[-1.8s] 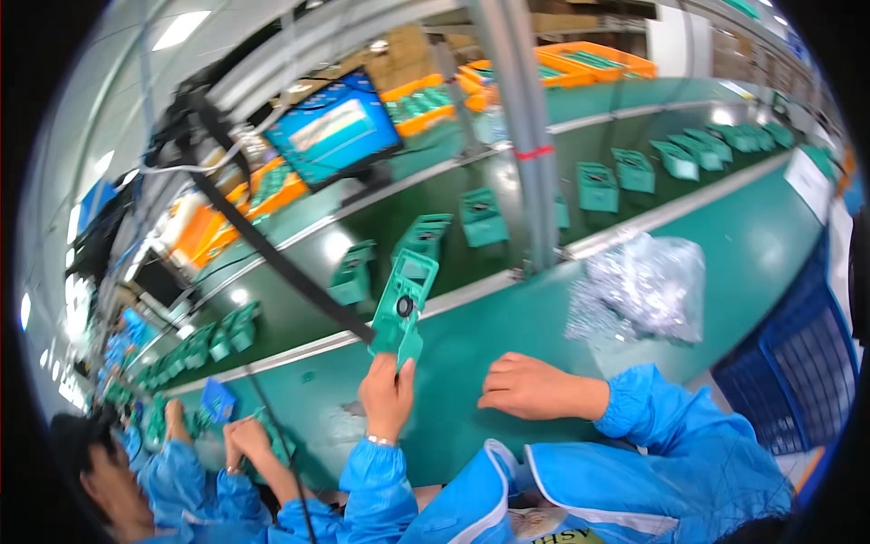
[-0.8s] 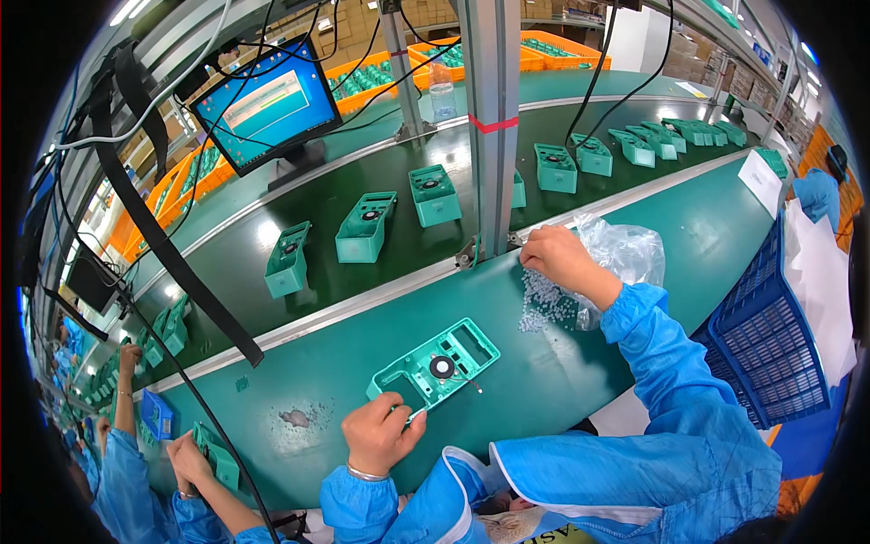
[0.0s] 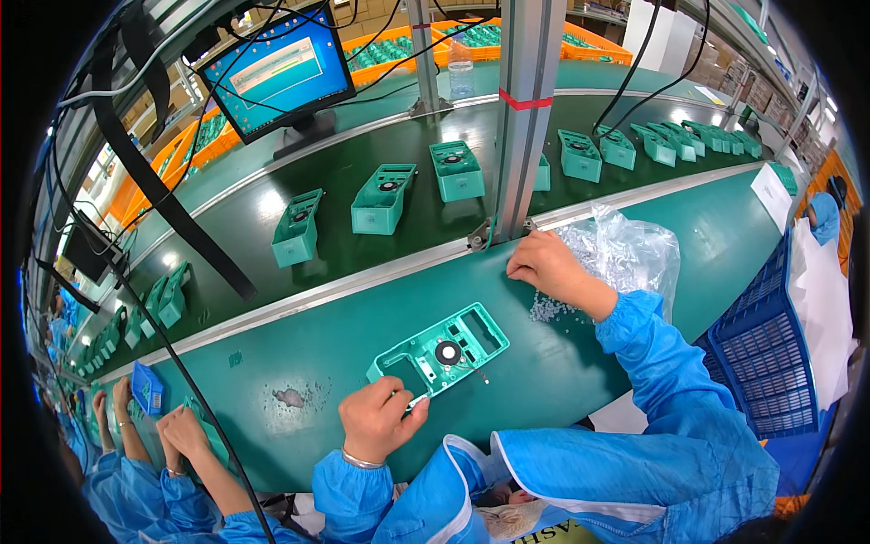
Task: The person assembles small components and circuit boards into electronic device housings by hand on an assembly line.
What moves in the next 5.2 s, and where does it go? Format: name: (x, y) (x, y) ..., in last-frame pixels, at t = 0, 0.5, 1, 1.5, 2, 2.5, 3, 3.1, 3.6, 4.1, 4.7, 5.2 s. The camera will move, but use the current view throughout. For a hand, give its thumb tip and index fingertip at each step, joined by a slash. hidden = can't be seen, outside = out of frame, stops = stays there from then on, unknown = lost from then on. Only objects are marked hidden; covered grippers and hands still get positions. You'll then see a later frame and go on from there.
right hand: (514, 277)/(514, 275) (514, 274)/(514, 273) (514, 273)/(516, 271) (461, 320)/(461, 317) (461, 319)/(455, 318) (465, 325)/(453, 317) (471, 331)/(447, 325) (475, 324)/(454, 318) (546, 250)/(545, 246) (543, 252)/(545, 250) (461, 369)/(456, 365) (461, 370)/(454, 367)

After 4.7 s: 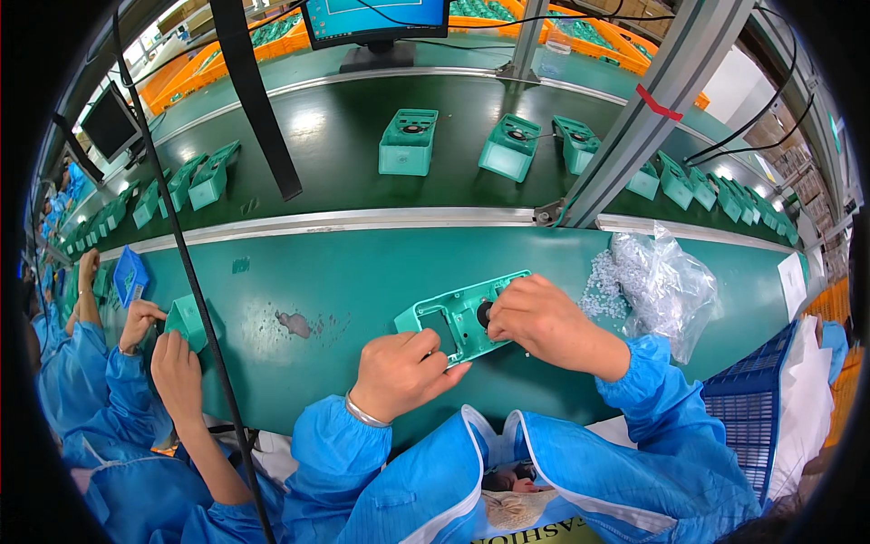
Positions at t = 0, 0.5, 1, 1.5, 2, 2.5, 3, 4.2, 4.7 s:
green plastic housing with speaker: (465, 318) (465, 318) (464, 322) (481, 314) (485, 318) (414, 262) (350, 144) (404, 156) (404, 156)
green plastic housing with speaker: (212, 177) (212, 177) (212, 177) (212, 177) (212, 177) (212, 177) (212, 177) (212, 177) (253, 145)
left hand: (456, 369)/(427, 373) (456, 369)/(427, 373) (464, 366)/(431, 374) (477, 354)/(442, 364) (477, 365)/(442, 373) (418, 319)/(394, 337) (362, 164)/(346, 182) (298, 161)/(301, 162) (258, 197)/(250, 185)
right hand: (501, 339)/(499, 334) (503, 341)/(500, 335) (504, 344)/(501, 340) (513, 328)/(513, 326) (514, 339)/(516, 334) (497, 371)/(497, 358) (482, 368)/(481, 364) (483, 385)/(480, 379) (479, 380)/(473, 372)

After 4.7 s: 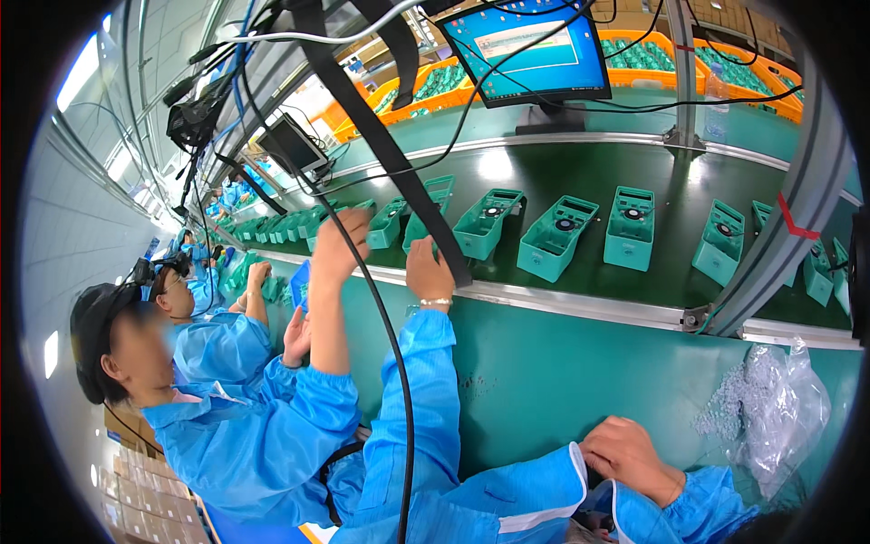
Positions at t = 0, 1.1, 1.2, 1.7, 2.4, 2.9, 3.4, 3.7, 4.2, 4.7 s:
green plastic housing with speaker: (428, 215) (614, 407) (613, 408) (609, 407) (606, 409) (602, 409) (594, 407) (593, 406) (593, 407) (601, 405)
left hand: (435, 251)/(429, 239) (569, 431)/(564, 429) (568, 430)/(562, 429) (564, 428)/(557, 426) (564, 428)/(556, 427) (563, 441)/(559, 430) (569, 440)/(549, 439) stops
right hand: (581, 461)/(578, 453) (737, 377)/(738, 372) (730, 371)/(733, 366) (720, 370)/(722, 367) (722, 371)/(723, 367) (688, 384)/(691, 381) (645, 392)/(642, 385) (644, 393)/(640, 384) (640, 403)/(631, 387) (731, 374)/(731, 367)

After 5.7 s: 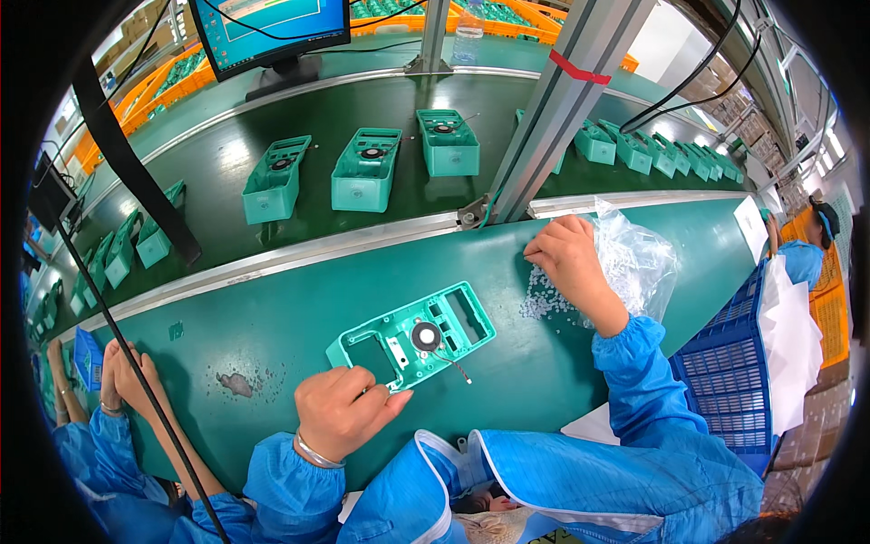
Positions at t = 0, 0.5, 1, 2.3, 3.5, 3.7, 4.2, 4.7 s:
green plastic housing with speaker: (410, 341) (407, 341) (397, 345) (395, 352) (263, 174) (287, 181) stops
green plastic housing with speaker: (158, 231) (158, 231) (158, 231) (158, 231) (158, 231) (158, 231) (204, 194) (454, 307)
right hand: (532, 257)/(532, 254) (494, 301)/(495, 296) (444, 371)/(441, 364) (445, 371)/(441, 366) (425, 400)/(420, 396) (423, 393)/(419, 392) (413, 401)/(405, 396) (539, 262)/(540, 259)

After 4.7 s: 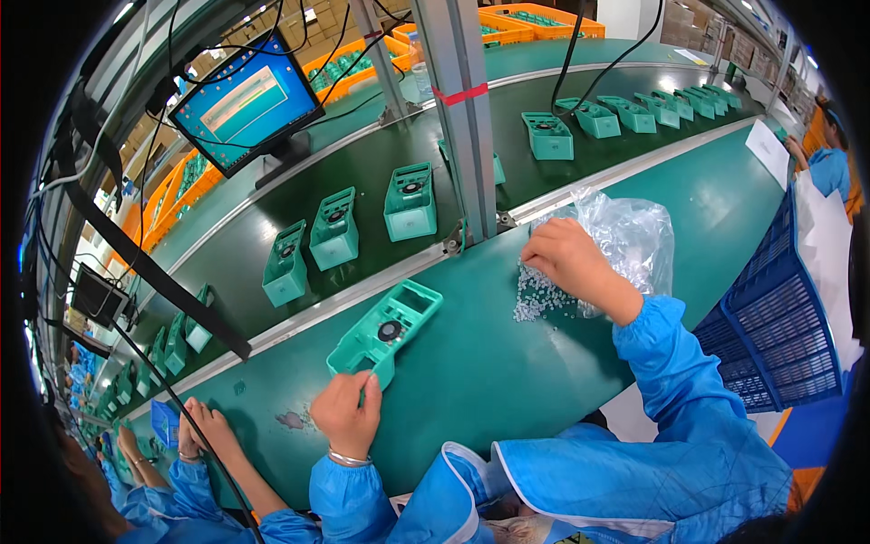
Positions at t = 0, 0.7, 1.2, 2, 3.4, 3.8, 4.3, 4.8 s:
green plastic housing with speaker: (385, 333) (380, 339) (378, 344) (395, 366) stops
left hand: (369, 377)/(365, 374) (384, 387)/(378, 387) (386, 392)/(381, 394) (417, 407)/(409, 410) stops
right hand: (527, 267)/(526, 264) (528, 267)/(527, 265) (519, 265)/(519, 265) (435, 320)/(429, 319) (531, 259)/(529, 256) (526, 259)/(523, 256) (529, 259)/(523, 260) (535, 252)/(534, 250)

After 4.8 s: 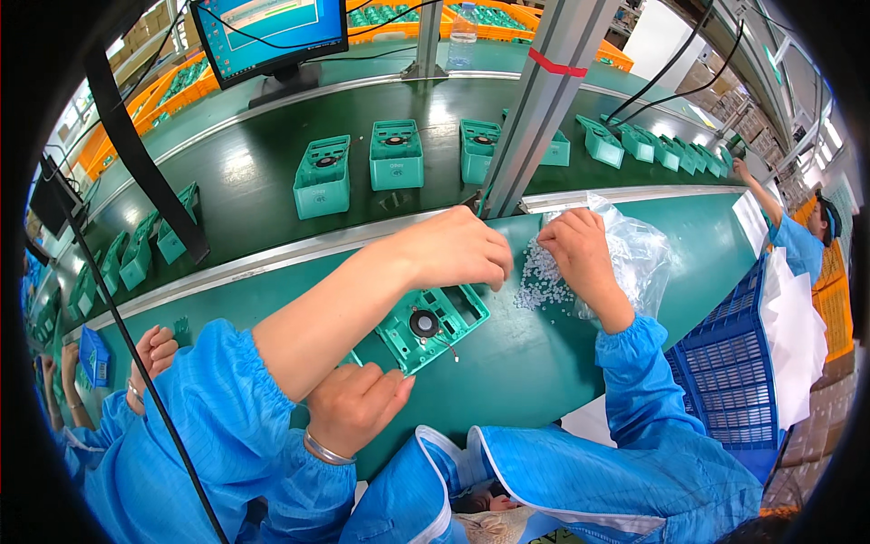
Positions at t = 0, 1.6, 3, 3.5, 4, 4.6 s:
green plastic housing with speaker: (413, 325) (435, 405) (438, 406) (438, 403) (422, 388) (422, 389)
left hand: (401, 383)/(395, 382) (435, 461)/(434, 458) (439, 461)/(436, 458) (438, 457)/(435, 456) (411, 447)/(407, 446) (413, 447)/(408, 445)
right hand: (545, 244)/(546, 241) (477, 432)/(480, 426) (478, 435)/(476, 429) (482, 423)/(480, 420) (515, 328)/(517, 324) (518, 330)/(518, 329)

